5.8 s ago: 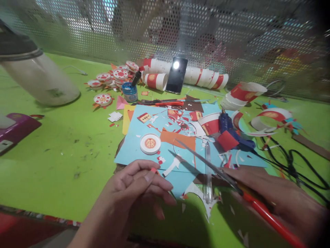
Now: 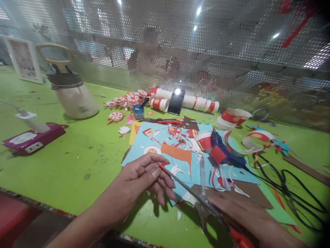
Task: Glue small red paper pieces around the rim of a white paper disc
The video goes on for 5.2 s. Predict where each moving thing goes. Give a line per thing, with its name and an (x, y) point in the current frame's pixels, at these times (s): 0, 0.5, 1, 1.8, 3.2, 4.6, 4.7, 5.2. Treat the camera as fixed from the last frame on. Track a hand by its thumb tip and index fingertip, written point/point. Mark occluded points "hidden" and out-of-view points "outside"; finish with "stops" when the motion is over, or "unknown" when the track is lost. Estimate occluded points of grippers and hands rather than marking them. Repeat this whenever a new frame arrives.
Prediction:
red and yellow handled scissors: hidden hidden hidden (218, 206) (241, 188) outside outside (297, 176)
left hand: (164, 170)/(169, 165) (164, 171)/(169, 167) (165, 170)/(168, 167) (160, 167)/(165, 161) (135, 126)/(137, 132) (149, 144)/(150, 141) (150, 146)/(151, 144) (151, 148)/(152, 149)

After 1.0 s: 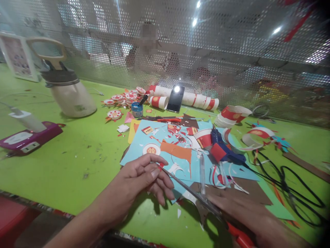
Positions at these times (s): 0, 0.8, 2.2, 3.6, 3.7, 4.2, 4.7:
red and yellow handled scissors: hidden (217, 203) (238, 182) outside outside (295, 171) (283, 161)
left hand: (164, 169)/(167, 166) (159, 166)/(164, 160) (133, 124)/(135, 131) (148, 143)/(149, 139) (149, 145)/(150, 142) (151, 146)/(151, 147) (147, 143)/(149, 147)

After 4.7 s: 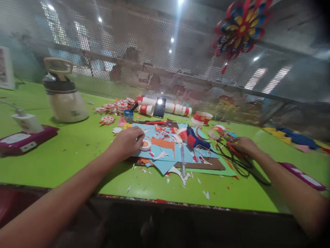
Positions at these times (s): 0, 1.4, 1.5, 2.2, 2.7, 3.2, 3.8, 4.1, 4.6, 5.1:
white paper disc with red and gold emblem: (145, 144) (145, 144) (145, 144) (145, 142) (147, 137) (163, 146) (149, 130) (148, 132) (151, 136) (150, 134)
left hand: (142, 137)/(143, 141) (143, 147)/(148, 137) (143, 148)/(149, 138) (145, 145)/(148, 139) (147, 143)/(151, 133) (162, 152)/(167, 138) (153, 136)/(150, 124) (152, 136)/(150, 128) (155, 138)/(152, 131) (154, 136)/(152, 130)
right hand: (229, 137)/(230, 135) (175, 145)/(173, 151) (174, 147)/(172, 152) (176, 145)/(174, 149) (179, 142)/(177, 147) (169, 141)/(169, 149) (164, 143)/(164, 147) (164, 151)/(161, 156) (206, 130)/(204, 134) (201, 145)/(198, 140)

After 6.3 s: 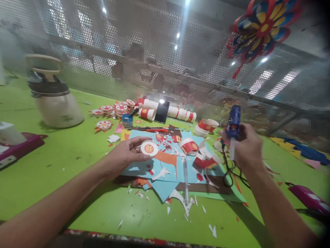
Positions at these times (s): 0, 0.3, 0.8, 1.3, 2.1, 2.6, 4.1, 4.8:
white paper disc with red and gold emblem: (149, 148) (149, 150) (152, 153) (154, 156) stops
blue hot glue gun: (234, 123) (202, 138) (193, 156) stops
left hand: (154, 157)/(152, 141) (154, 158)/(153, 142) (157, 165)/(155, 146) (158, 167)/(158, 149) (159, 169)/(157, 150) (159, 169)/(157, 150) (159, 169)/(157, 149) (160, 167)/(160, 149)
right hand: (219, 133)/(226, 125) (199, 145)/(197, 140) (192, 165)/(189, 169) (189, 164)/(187, 172) (189, 165)/(184, 170) (189, 164)/(187, 172) (190, 163)/(190, 172) (189, 163)/(185, 170)

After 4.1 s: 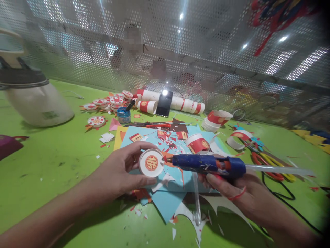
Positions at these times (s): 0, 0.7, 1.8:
right hand: (203, 174)/(201, 184) (201, 174)/(195, 181) (199, 176)/(193, 180)

